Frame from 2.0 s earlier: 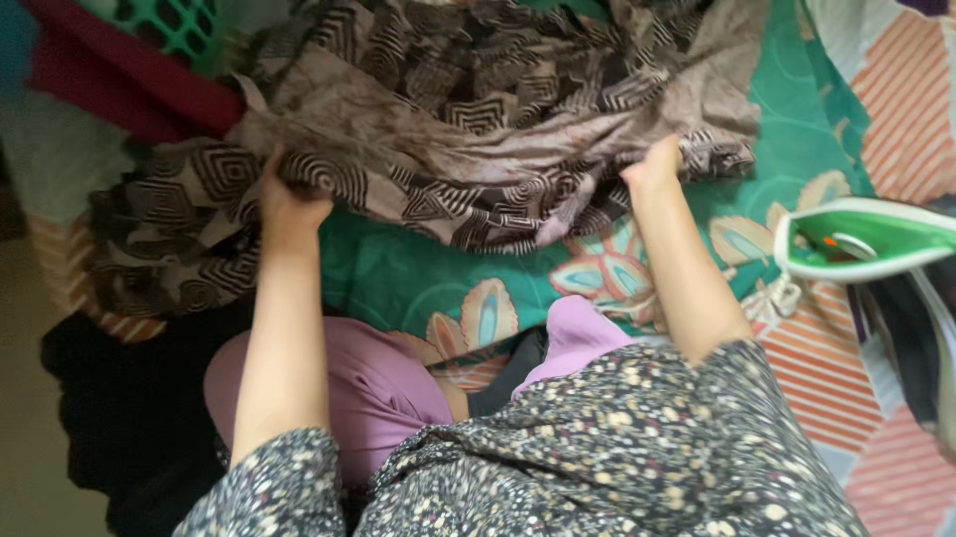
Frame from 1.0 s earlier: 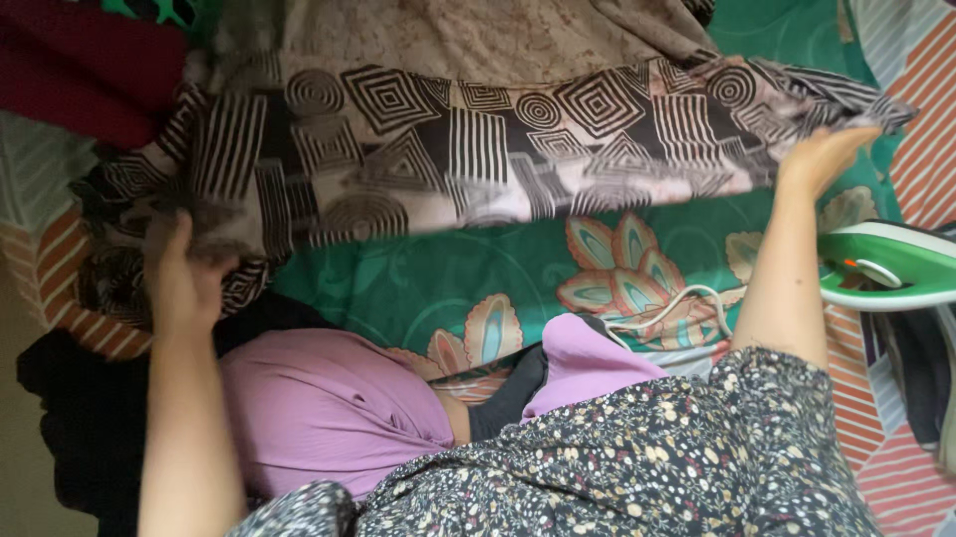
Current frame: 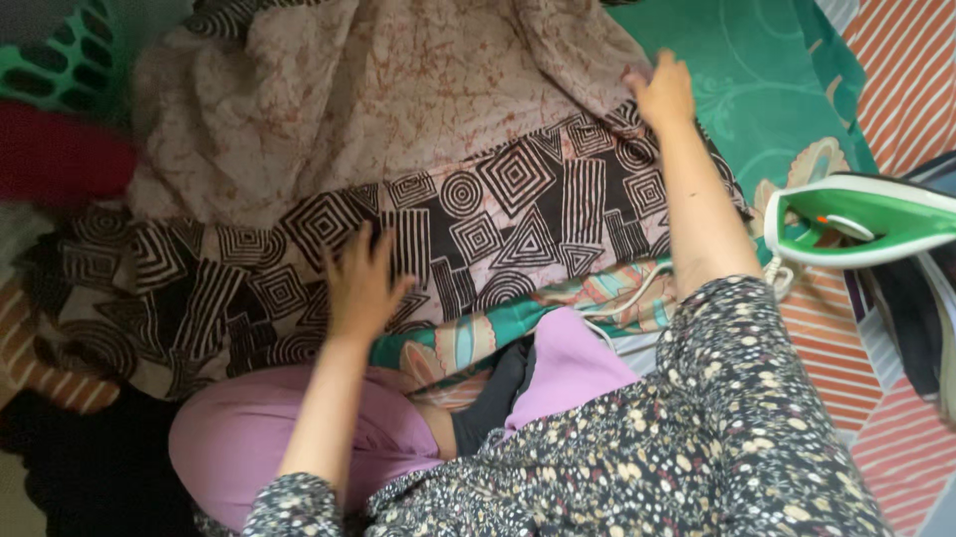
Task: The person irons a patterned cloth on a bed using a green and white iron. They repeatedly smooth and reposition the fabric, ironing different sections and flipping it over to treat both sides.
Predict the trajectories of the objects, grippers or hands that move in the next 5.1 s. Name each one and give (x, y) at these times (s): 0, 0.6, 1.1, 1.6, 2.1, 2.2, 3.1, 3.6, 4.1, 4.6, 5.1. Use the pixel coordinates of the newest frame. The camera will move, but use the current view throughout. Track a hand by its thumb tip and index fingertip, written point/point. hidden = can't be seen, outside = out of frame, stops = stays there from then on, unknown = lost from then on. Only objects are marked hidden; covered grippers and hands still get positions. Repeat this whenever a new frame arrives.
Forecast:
brown and black patterned cloth: (396, 172) (406, 182) (399, 180) (411, 169) (405, 171) (406, 175) (397, 160) (402, 155) (377, 159) (335, 193) (335, 193)
green and white iron: (862, 222) (862, 222) (862, 222) (862, 222) (862, 222) (862, 222) (862, 222) (862, 222) (862, 222) (711, 127) (329, 329)
left hand: (411, 279)/(382, 228) (430, 281)/(395, 222) (427, 278)/(393, 220) (275, 221)/(261, 204) (244, 205)/(235, 211) (240, 208)/(239, 213) (323, 232)/(278, 198) (319, 311)/(313, 288) (325, 310)/(312, 310) (326, 300)/(306, 280) (338, 333)/(272, 263)
right hand: (636, 77)/(664, 53) outside/(772, 4) (715, 99)/(729, 78) (720, 80)/(731, 75) (620, 104)/(632, 69) (641, 90)/(648, 57) (642, 133)/(672, 90) (680, 173)/(710, 156) (745, 177)/(795, 186) (765, 113)/(802, 97) (392, 289)/(408, 254)

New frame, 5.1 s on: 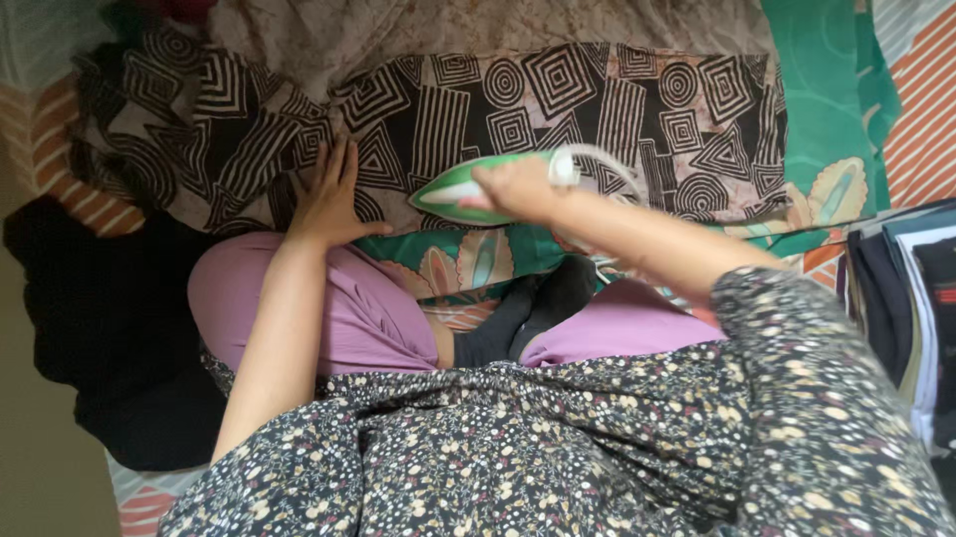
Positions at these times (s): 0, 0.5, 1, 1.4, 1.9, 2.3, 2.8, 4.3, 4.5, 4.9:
green and white iron: (485, 189) (614, 171) (485, 184) (540, 110) (478, 77) (429, 74) (497, 75) (568, 169) (672, 123) (781, 151)
left hand: (390, 234)/(351, 139) (391, 217)/(349, 138) (331, 147)/(279, 113) (331, 152)/(272, 101) (324, 155)/(275, 98) (316, 156)/(278, 101) (316, 152)/(282, 98) (305, 153)/(283, 104) (305, 155)/(283, 108) (351, 168)/(322, 120)
right hand: (471, 204)/(494, 177) (621, 178)/(655, 170) (508, 205)/(519, 186) (568, 97)/(586, 84) (508, 83)/(531, 63) (439, 79)/(463, 57) (490, 79)/(512, 57) (519, 192)/(543, 169) (614, 143)/(643, 122) (755, 133)/(775, 144)

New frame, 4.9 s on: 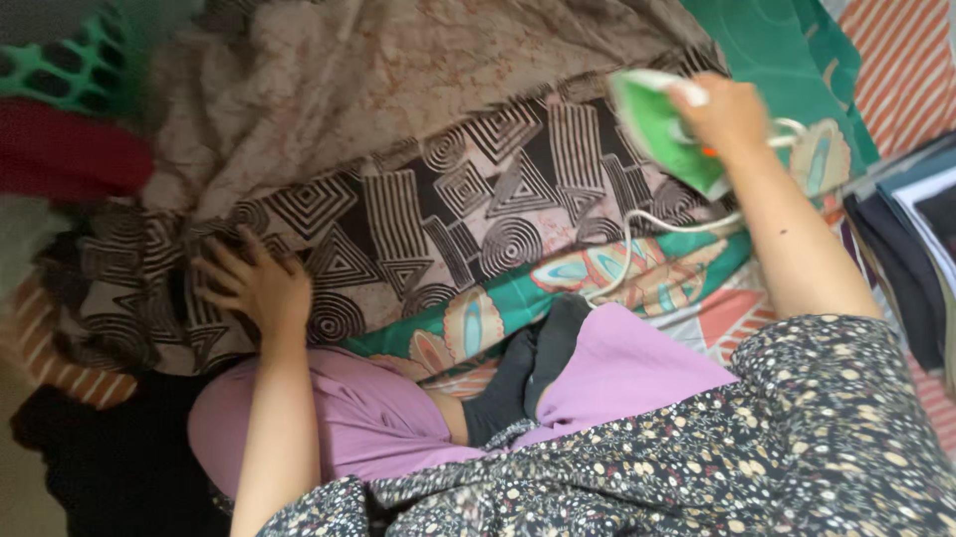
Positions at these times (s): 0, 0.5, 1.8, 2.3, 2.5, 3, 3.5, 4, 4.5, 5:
green and white iron: (669, 128) (668, 170) (696, 86) (539, 120) (518, 120) (733, 84) (732, 75) (561, 95) (575, 77) (567, 71)
left hand: (292, 256)/(247, 223) (439, 306)/(425, 241) (386, 174)/(340, 137) (388, 174)/(339, 137) (385, 175)/(337, 137) (386, 173)/(339, 136) (384, 172)/(339, 135) (379, 174)/(334, 139) (370, 174)/(325, 141) (362, 174)/(325, 137)
right hand: (666, 93)/(691, 95) (657, 186)/(673, 158) (688, 62)/(724, 52) (528, 108)/(550, 85) (506, 118)/(522, 84) (741, 52)/(771, 41) (739, 23)/(769, 27) (553, 94)/(571, 66) (561, 76)/(579, 48) (553, 62)/(576, 39)

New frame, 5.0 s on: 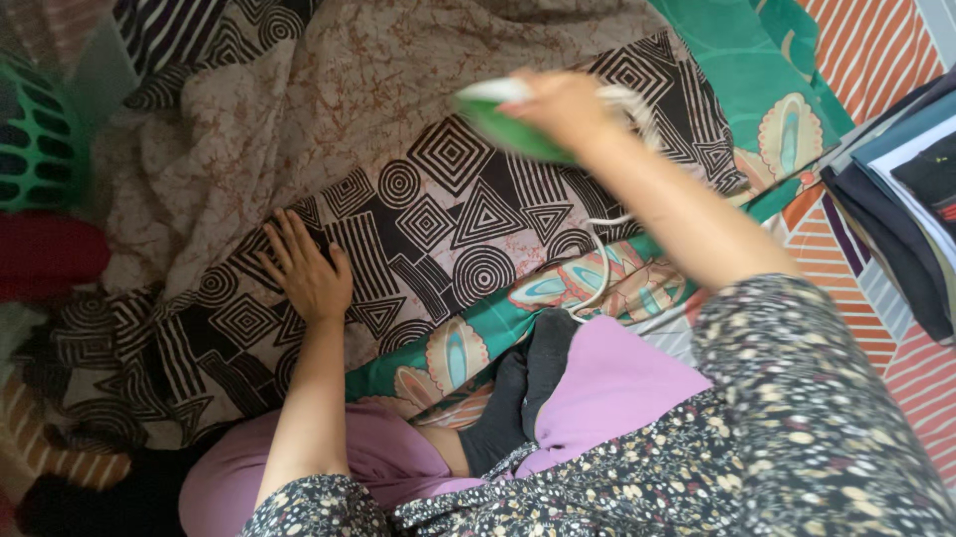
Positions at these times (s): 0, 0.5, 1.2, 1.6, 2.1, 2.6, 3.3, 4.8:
green and white iron: (523, 118) (708, 101) (678, 183) (582, 223) (655, 198) (548, 243) (701, 115) (754, 190)
left hand: (330, 241)/(288, 211) (330, 242)/(290, 211) (331, 241)/(290, 210) (330, 239)/(289, 208) (328, 243)/(287, 214) (329, 244)/(286, 213) (327, 241)/(287, 212) (441, 311)/(398, 274)
right hand: (507, 112)/(527, 86) (713, 67)/(745, 57) (671, 176)/(699, 161) (575, 255)/(600, 226) (652, 197)/(685, 179) (547, 266)/(562, 237) (699, 81)/(741, 73) (761, 155)/(786, 164)

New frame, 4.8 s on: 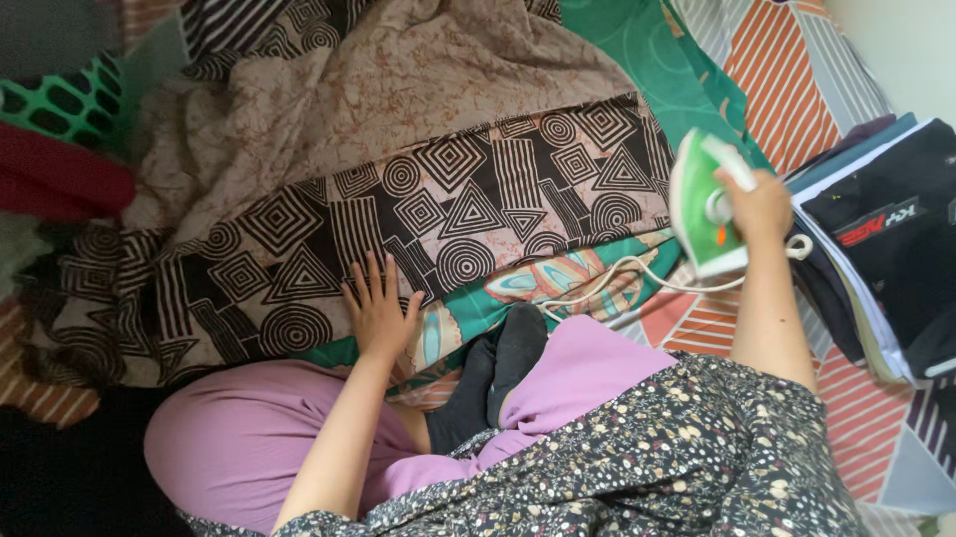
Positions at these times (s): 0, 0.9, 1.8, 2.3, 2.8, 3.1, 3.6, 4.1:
brown and black patterned cloth: (373, 172) (373, 172) (348, 180) (404, 202) (413, 196) (402, 202) (413, 214) (428, 216)
green and white iron: (711, 203) (765, 158) stops
left hand: (421, 293)/(385, 253) (426, 312)/(379, 260) (264, 342)/(263, 333) (441, 370)/(443, 346) (244, 268)/(186, 269) (248, 275)/(213, 261) (178, 297)/(169, 278) (313, 327)/(246, 298)
right hand: (718, 173)/(740, 184) (674, 194)/(715, 177) (668, 166)/(658, 158) (649, 179)/(647, 160) (507, 270)/(495, 254) (519, 280)/(501, 260) (617, 244)/(617, 237) (643, 226)/(643, 226)

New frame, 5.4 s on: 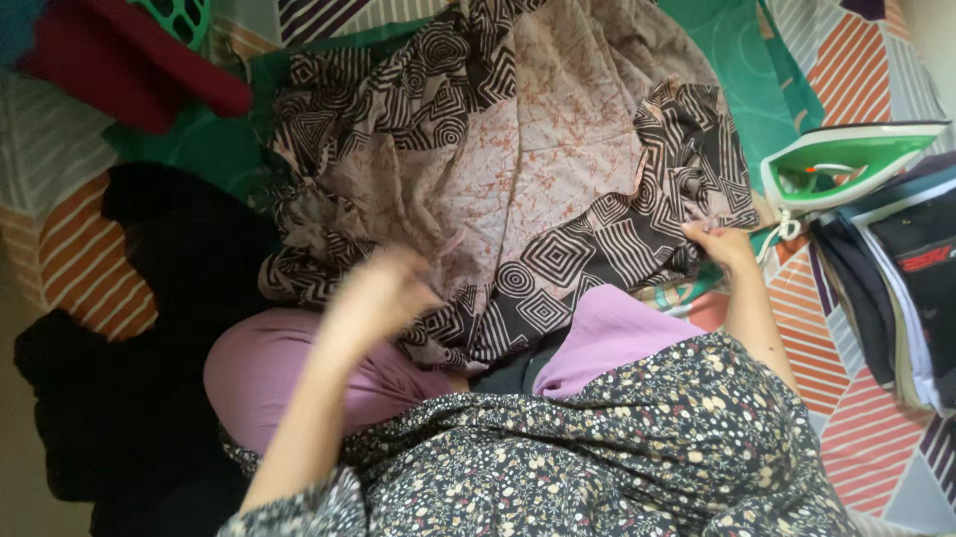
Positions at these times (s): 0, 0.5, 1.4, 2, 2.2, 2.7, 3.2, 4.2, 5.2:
brown and black patterned cloth: (500, 179) (489, 144) (421, 3) (459, 128) (445, 136) (409, 148) (431, 173) (486, 162) (466, 150)
left hand: (429, 304)/(408, 273) (326, 289)/(322, 270) unknown
right hand: (683, 226)/(702, 236) (747, 164)/(729, 149) outside (696, 189)/(701, 182) (690, 178)/(697, 175) (661, 167)/(634, 166) (729, 224)/(773, 218) (757, 144)/(767, 131) (727, 29)/(753, 19)

